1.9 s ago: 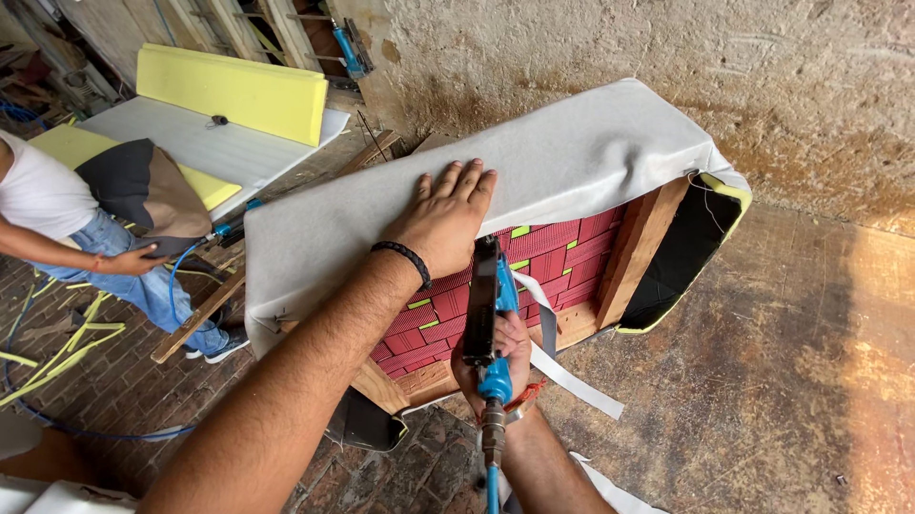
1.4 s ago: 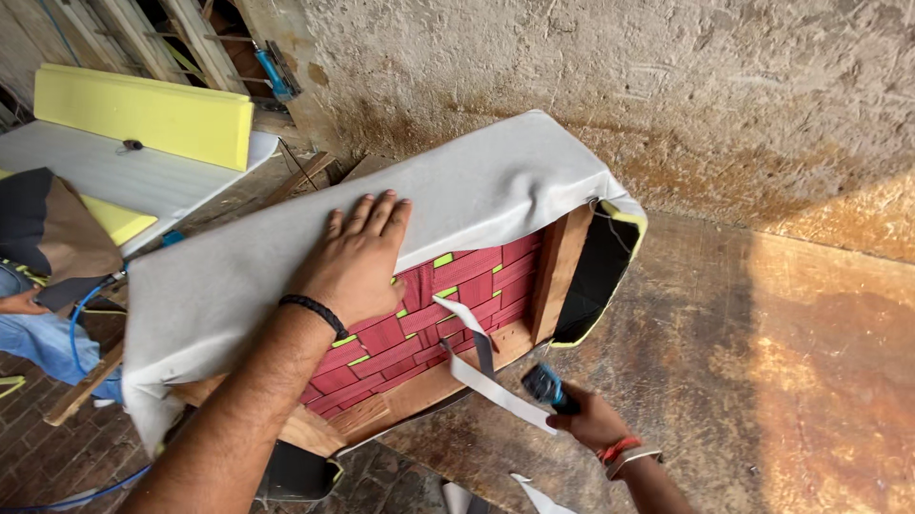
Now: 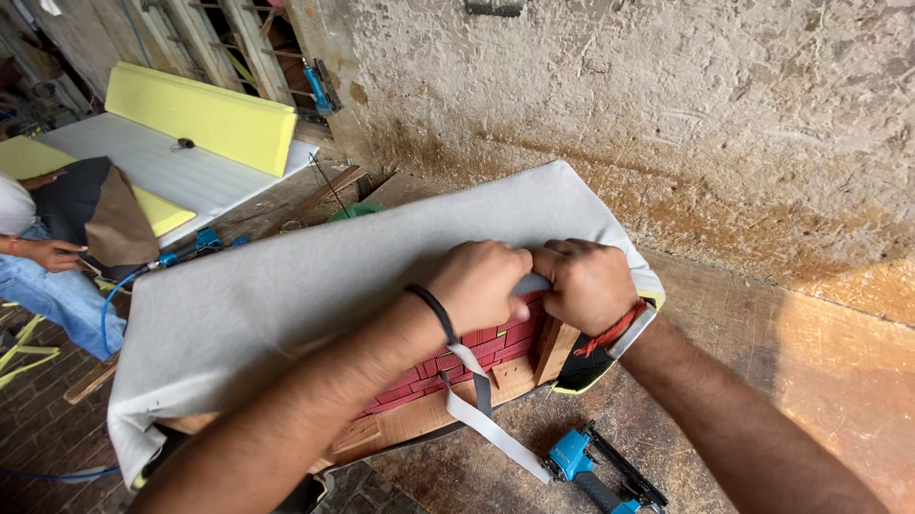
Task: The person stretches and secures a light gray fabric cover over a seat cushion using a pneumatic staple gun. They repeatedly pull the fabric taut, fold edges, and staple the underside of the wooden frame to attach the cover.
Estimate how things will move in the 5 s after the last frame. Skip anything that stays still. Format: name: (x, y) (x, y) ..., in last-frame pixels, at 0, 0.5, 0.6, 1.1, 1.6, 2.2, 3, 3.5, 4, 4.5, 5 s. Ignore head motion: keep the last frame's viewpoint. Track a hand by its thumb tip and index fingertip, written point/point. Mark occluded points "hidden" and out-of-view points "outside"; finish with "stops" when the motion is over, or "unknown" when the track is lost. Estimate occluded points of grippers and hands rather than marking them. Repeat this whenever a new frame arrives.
blue pneumatic staple gun: (600, 471) (600, 471) (600, 471) (582, 452) (582, 350) (542, 350) (488, 381) (366, 453) (199, 498) (183, 390) (301, 371)
wooden seat cushion with light gray cover: (386, 321) (387, 327) (385, 333) (386, 321) (389, 321) (394, 319) (407, 305) (279, 351) stops
left hand: (514, 282)/(513, 269) (559, 283)/(574, 233) (546, 284)/(569, 232) (503, 257)/(562, 216) (501, 258)/(573, 225) (494, 275)/(551, 220) (419, 306)/(440, 251) outside/(302, 437) outside (125, 465)/(125, 447) (294, 332)/(305, 309)
right hand: (546, 290)/(534, 267) (550, 314)/(555, 308) (543, 327)/(550, 325) (568, 475)/(591, 439) (596, 353)/(569, 329) (561, 344)/(559, 360) (514, 373)/(490, 373) (377, 471)/(355, 451) (225, 495)/(213, 476) (204, 400)/(194, 387) (293, 374)/(308, 357)

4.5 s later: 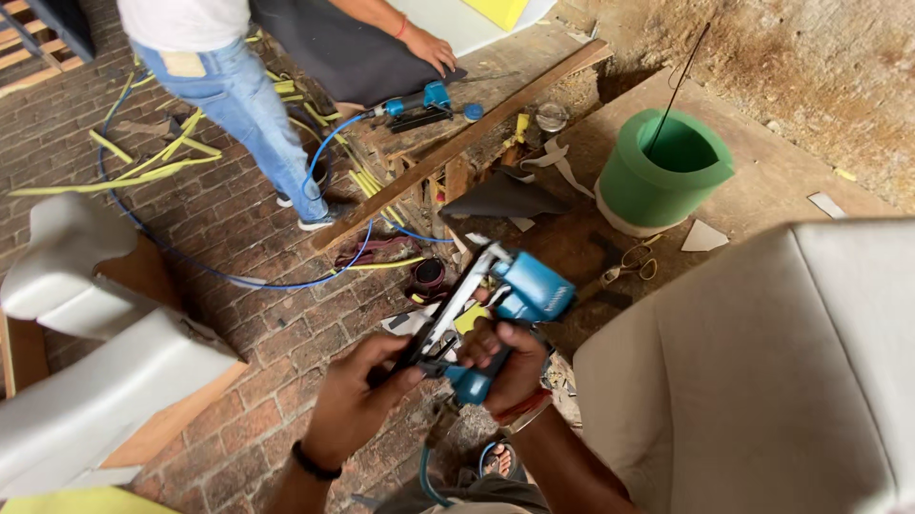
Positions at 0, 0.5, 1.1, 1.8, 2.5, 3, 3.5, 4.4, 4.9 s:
blue pneumatic staple gun: (489, 314) (595, 314) (609, 325) (584, 313) (546, 320) (464, 484) outside outside outside
blue air hose: (427, 478) (427, 478) (427, 478) (427, 478) (427, 478) (427, 478) (427, 478) (427, 478) outside
strip of metal staples: hidden hidden hidden hidden (564, 261) (459, 433) outside hidden hidden
left hand: (416, 376)/(408, 350) (543, 250)/(557, 225) (580, 276)/(595, 269) (608, 291)/(608, 287) (560, 235)/(566, 228) (448, 420)/(458, 421) outside outside outside
right hand: (502, 330)/(480, 303) (593, 327)/(596, 303) (614, 345)/(628, 327) (583, 339)/(598, 324) (538, 362)/(555, 337) outside/(476, 500) outside outside outside

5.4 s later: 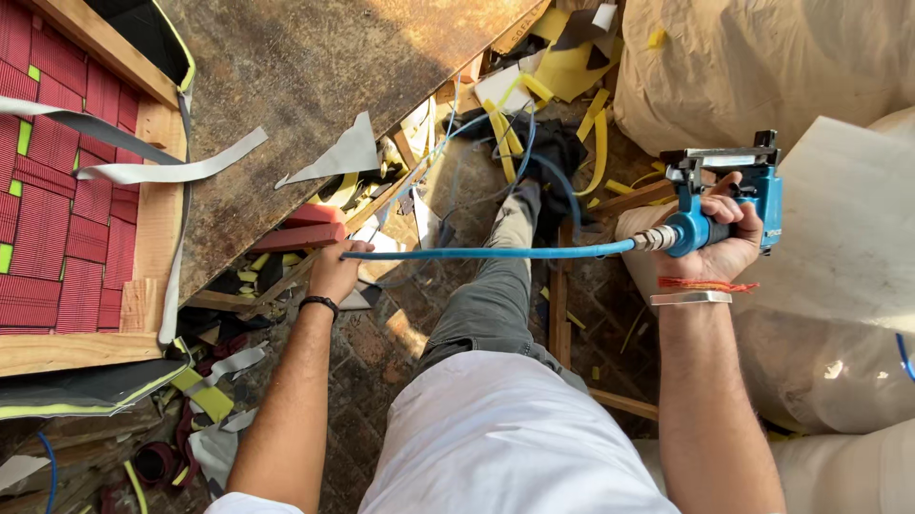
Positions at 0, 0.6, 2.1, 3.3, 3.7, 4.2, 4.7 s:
blue pneumatic staple gun: (726, 200) (773, 133) outside stops
wooden seat cushion with light gray cover: (83, 214) (83, 214) outside outside outside outside outside
blue air hose: (486, 253) (505, 240) stops
left hand: (366, 237)/(371, 240) (395, 257)/(385, 227) outside outside outside outside outside
right hand: (749, 207)/(738, 179) (763, 154)/(770, 118) outside outside outside outside outside

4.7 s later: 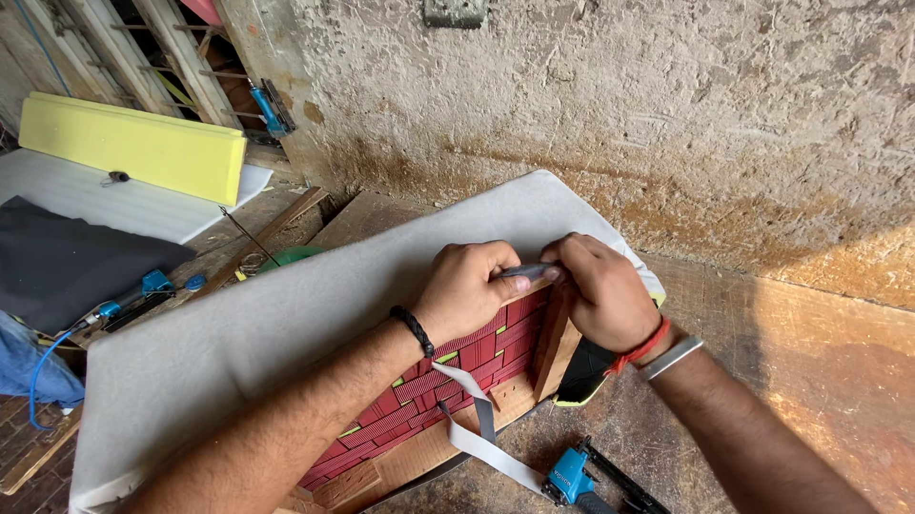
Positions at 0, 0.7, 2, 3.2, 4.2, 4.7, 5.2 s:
blue pneumatic staple gun: (598, 485) (598, 485) (583, 376) (485, 395) (494, 471) (529, 487) (529, 487)
wooden seat cushion with light gray cover: (379, 357) (375, 361) (383, 362) (395, 351) (415, 330) (391, 357) (387, 361)
left hand: (525, 281)/(513, 278) (538, 266)/(540, 210) (504, 278)/(548, 238) (407, 305)/(449, 256) (218, 398)/(220, 377) (298, 364)/(289, 365) (306, 402)/(309, 391)
right hand: (552, 276)/(550, 266) (563, 315)/(563, 301) (595, 370)/(578, 358) (495, 383)/(501, 407) (460, 459)/(454, 427) (302, 367)/(297, 351) (341, 388)/(327, 372)

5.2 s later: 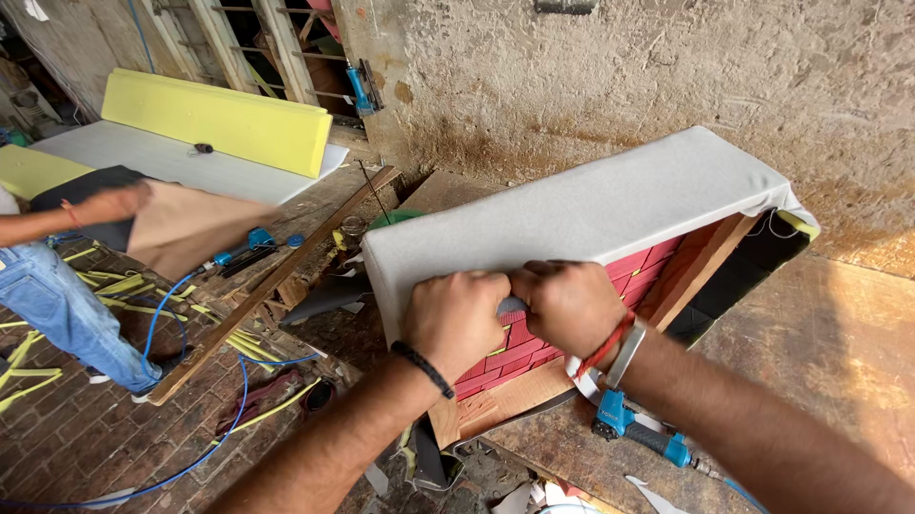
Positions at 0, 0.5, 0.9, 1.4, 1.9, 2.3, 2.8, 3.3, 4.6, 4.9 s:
blue pneumatic staple gun: (640, 428) (640, 428) (640, 428) (599, 405) (528, 364) (513, 378) (477, 391) (580, 373) (698, 440) (706, 430)
wooden seat cushion with light gray cover: (572, 278) (574, 275) (569, 267) (568, 258) (560, 259) (564, 257) (556, 263) (571, 270) (572, 288) (596, 287)
left hand: (498, 310)/(499, 303) (508, 241)/(508, 200) (498, 295)/(521, 251) (464, 293)/(507, 247) (442, 288)/(501, 249) (417, 318)/(438, 253) (414, 322)/(425, 257) (539, 274)/(533, 215) (527, 301)/(545, 246) (550, 319)/(564, 265)
right hand: (525, 302)/(516, 287) (525, 322)/(523, 312) (513, 326)/(517, 321) (589, 438)/(605, 406) (532, 361)/(534, 375) (519, 370)/(524, 389) (485, 379)/(493, 399) (590, 375)/(596, 397) (674, 400)/(665, 383) (662, 248)/(655, 186)

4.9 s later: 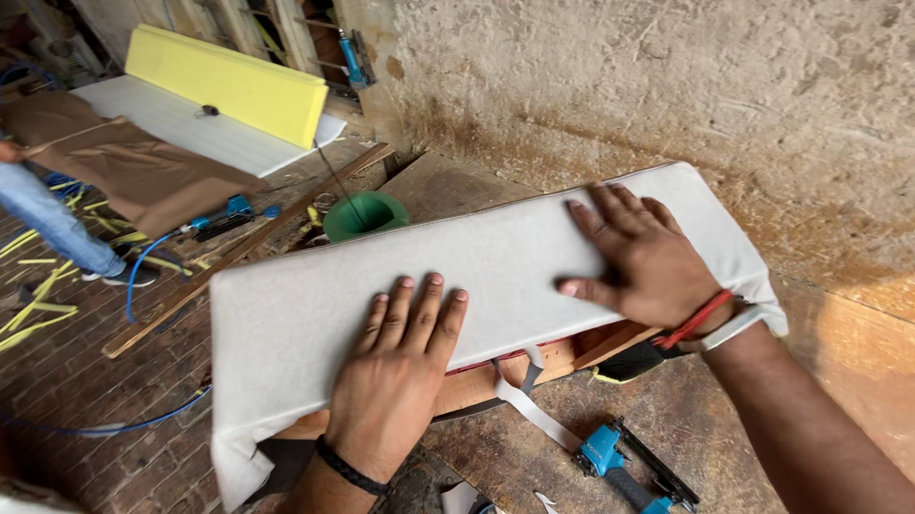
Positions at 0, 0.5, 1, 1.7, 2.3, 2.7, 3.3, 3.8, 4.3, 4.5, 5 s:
wooden seat cushion with light gray cover: (486, 314) (475, 262) (462, 256) (481, 190) (487, 271) (520, 265) (502, 279) (498, 275) (505, 268) (507, 268) (509, 259)
left hand: (431, 342)/(453, 287) (394, 409)/(393, 394) (408, 370)/(418, 368) (332, 43)/outside (620, 229)/(647, 204) (474, 252)/(487, 207) (507, 269)/(492, 247) (524, 212)/(515, 200) (516, 289)/(535, 209) (512, 265)/(537, 198) (494, 261)/(522, 197)
right hand: (569, 279)/(569, 209) (469, 210)/(432, 179) (463, 160)/(444, 141) (589, 276)/(587, 284) (597, 348)/(596, 332) (568, 295)/(579, 243) (536, 263)/(536, 238) (554, 300)/(559, 289) (537, 288)/(537, 280) (542, 279)/(536, 272) (592, 456)/(631, 436)

